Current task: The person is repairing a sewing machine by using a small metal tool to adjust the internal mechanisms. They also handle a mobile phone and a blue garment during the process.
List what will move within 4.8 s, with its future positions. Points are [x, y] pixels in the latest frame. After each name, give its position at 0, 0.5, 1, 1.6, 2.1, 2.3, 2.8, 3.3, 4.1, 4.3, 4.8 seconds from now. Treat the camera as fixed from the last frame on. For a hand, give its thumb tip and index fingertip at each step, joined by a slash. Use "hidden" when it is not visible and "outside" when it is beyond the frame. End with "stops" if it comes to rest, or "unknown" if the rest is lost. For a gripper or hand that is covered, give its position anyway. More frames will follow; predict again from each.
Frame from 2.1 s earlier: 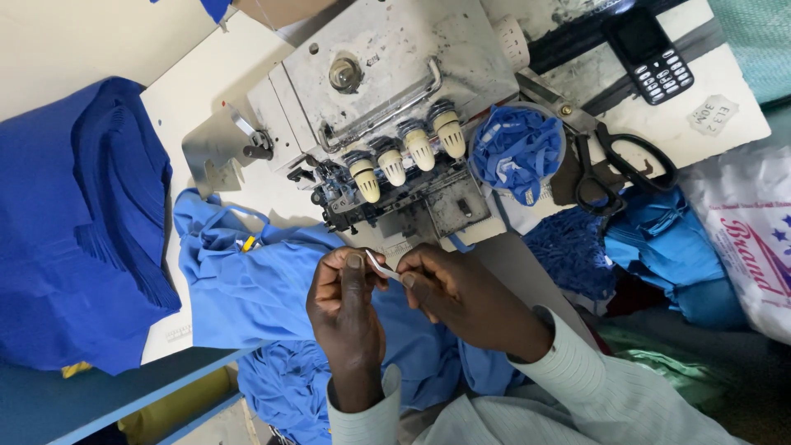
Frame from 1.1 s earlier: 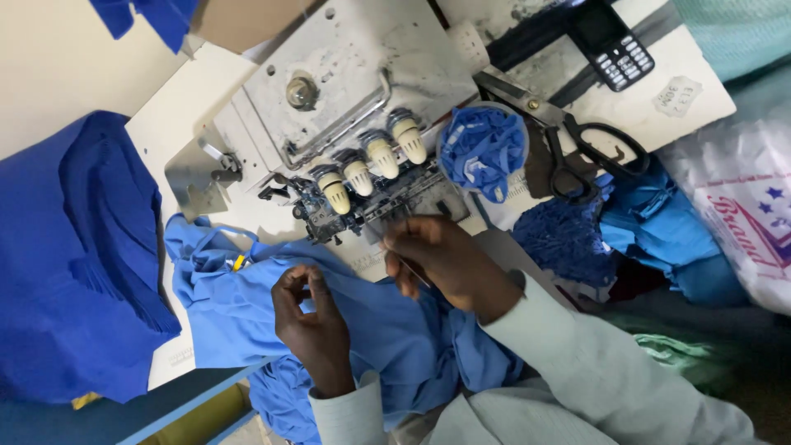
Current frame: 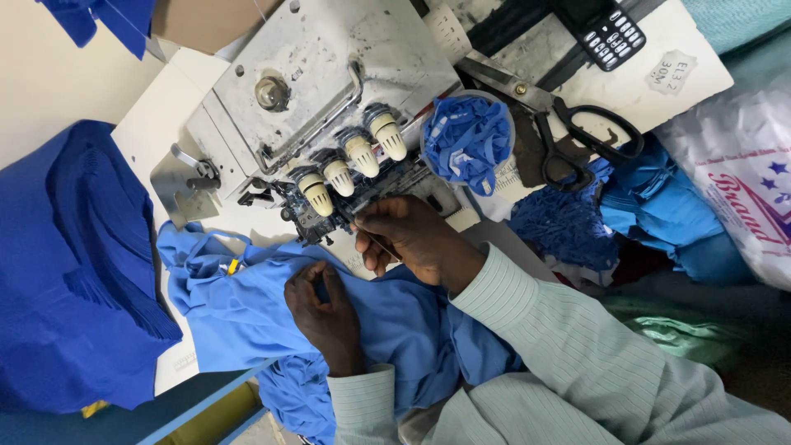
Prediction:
metal tweezers: [377, 242] [376, 241] [379, 239] [377, 236] [375, 229] [376, 230] [374, 230] [374, 223] [371, 221] stops
left hand: [324, 272]/[321, 265] [325, 273]/[321, 266] [324, 273]/[322, 265] [324, 271]/[321, 264] [325, 270]/[322, 265] [325, 269]/[324, 266] [350, 257]/[344, 242] [360, 225]/[366, 224] stops
right hand: [358, 218]/[357, 229] [355, 215]/[357, 227] [359, 215]/[360, 228] [358, 213]/[359, 223] [354, 210]/[353, 221] [355, 210]/[352, 220] [354, 210]/[348, 219] stops

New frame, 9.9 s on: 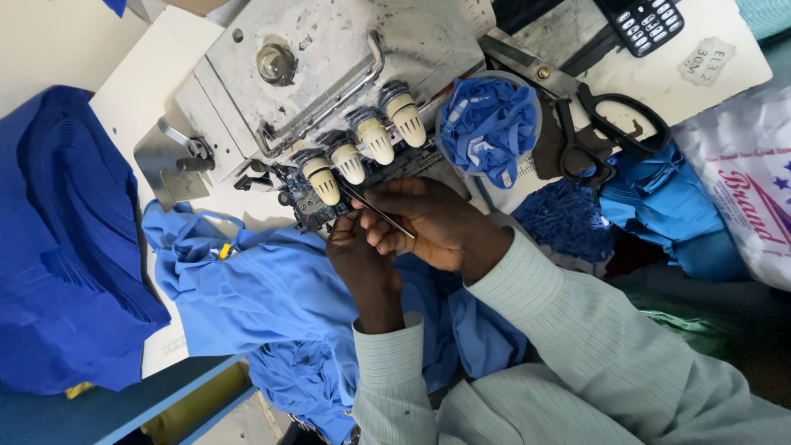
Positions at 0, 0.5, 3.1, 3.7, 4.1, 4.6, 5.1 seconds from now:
metal tweezers: [381, 214] [412, 232] [309, 360] [253, 283] [262, 249] [278, 218] [291, 213]
left hand: [364, 210]/[370, 211] [369, 200]/[378, 211] [312, 431]/[313, 413] [274, 297]/[281, 296] [274, 234]/[284, 237] [285, 209]/[291, 222] [293, 208]/[299, 215]
right hand: [367, 195]/[362, 205] [404, 216]/[397, 226] [318, 368]/[321, 357] [343, 345]/[341, 327] [395, 365]/[405, 366] [411, 353]/[416, 355] [417, 354]/[415, 354]

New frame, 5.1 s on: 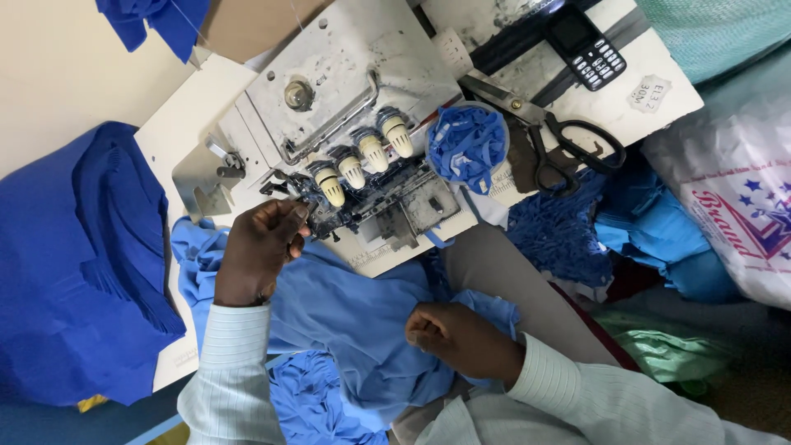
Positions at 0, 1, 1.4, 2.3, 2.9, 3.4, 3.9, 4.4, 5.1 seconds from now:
metal tweezers: [302, 214] [299, 211] [274, 235] [221, 285] [170, 329] [232, 334] [233, 327] [233, 341] [196, 345]
left hand: [304, 209]/[309, 215] [305, 206]/[307, 221] [274, 235]/[283, 242] [229, 289]/[234, 299] [196, 334]/[198, 347] [231, 348]/[244, 347] [234, 342]/[247, 335] [255, 332]/[265, 328] [207, 353]/[233, 330]
right hand: [409, 335]/[410, 343] [412, 326]/[412, 335] [416, 303]/[410, 308] [420, 285]/[411, 277] [376, 310]/[380, 303] [243, 338]/[232, 311] [260, 318]/[263, 314] [256, 340]/[274, 347] [296, 322]/[301, 325]

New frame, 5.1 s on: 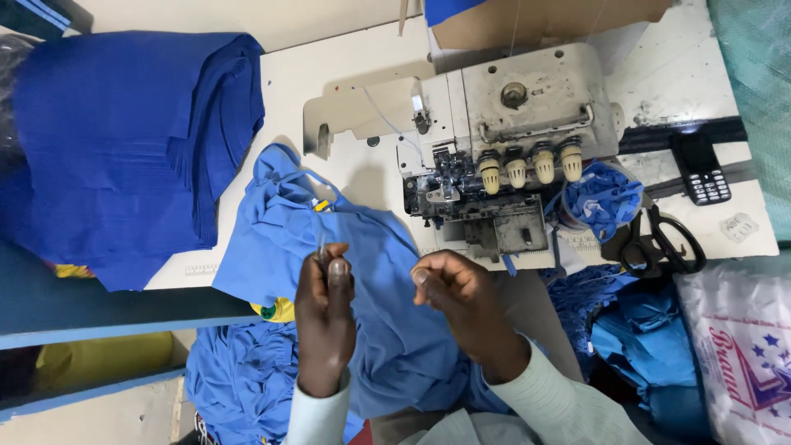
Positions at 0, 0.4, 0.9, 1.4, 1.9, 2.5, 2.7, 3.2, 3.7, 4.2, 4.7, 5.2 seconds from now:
metal tweezers: [323, 253] [387, 294] [396, 292] [401, 291] [385, 289] [395, 304] [391, 302] [374, 300] [363, 293] [247, 208] [248, 276] [257, 280]
light blue garment: [361, 278] [361, 278] [361, 278] [361, 278] [361, 278] [361, 278] [361, 278] [361, 278] [361, 278] [361, 278] [361, 278] [345, 273]
left hand: [337, 264]/[351, 257] [392, 302]/[391, 282] [400, 303]/[398, 287] [402, 304]/[402, 290] [384, 299]/[382, 288] [383, 319]/[385, 301] [378, 320]/[373, 305] [373, 307]/[353, 285] [372, 294]/[380, 290] [251, 206]/[256, 206] [248, 270]/[260, 273] [261, 276]/[269, 278]
right hand: [418, 274]/[412, 281] [429, 269]/[421, 270] [422, 278]/[416, 275] [425, 283]/[419, 275] [448, 272]/[448, 262] [405, 291]/[392, 306] [408, 281]/[390, 293] [400, 281]/[385, 291] [391, 294]/[381, 282] [438, 298]/[428, 297] [409, 265]/[411, 227] [365, 234]/[369, 206]

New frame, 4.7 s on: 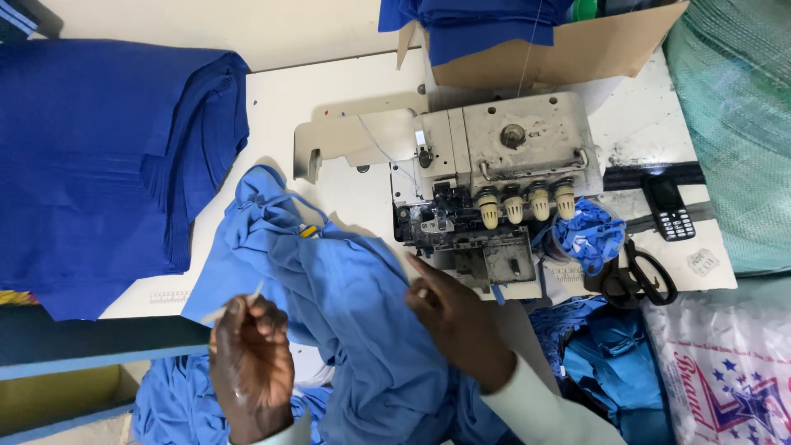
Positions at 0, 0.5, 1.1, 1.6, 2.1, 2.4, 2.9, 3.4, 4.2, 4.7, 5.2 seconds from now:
metal tweezers: [235, 308] [243, 311] [204, 238] [246, 217] [298, 226] [302, 234] [305, 233] [306, 234] [355, 214] [356, 219] [362, 219]
white sewing machine handwheel: [597, 162] [597, 162] [597, 162] [597, 162] [599, 161] [599, 161] [611, 161] [607, 158] [614, 158] [603, 158] [599, 162]
left hand: [236, 301]/[249, 305] [247, 307]/[256, 310] [207, 230]/[211, 237] [253, 212]/[259, 218] [305, 222]/[309, 227] [310, 229]/[315, 235] [310, 229]/[317, 234] [311, 230]/[315, 233] [365, 214]/[369, 229] [367, 217]/[371, 232] [373, 218]/[377, 232]
right hand: [409, 297]/[407, 256] [359, 262]/[361, 233] [368, 306]/[380, 247] [692, 290]/[667, 303] [611, 165]/[602, 144] [595, 151]/[578, 138] [588, 146]/[592, 167] [592, 132]/[575, 152] [598, 128]/[588, 158] [590, 149]/[583, 140] [691, 220]/[690, 214]

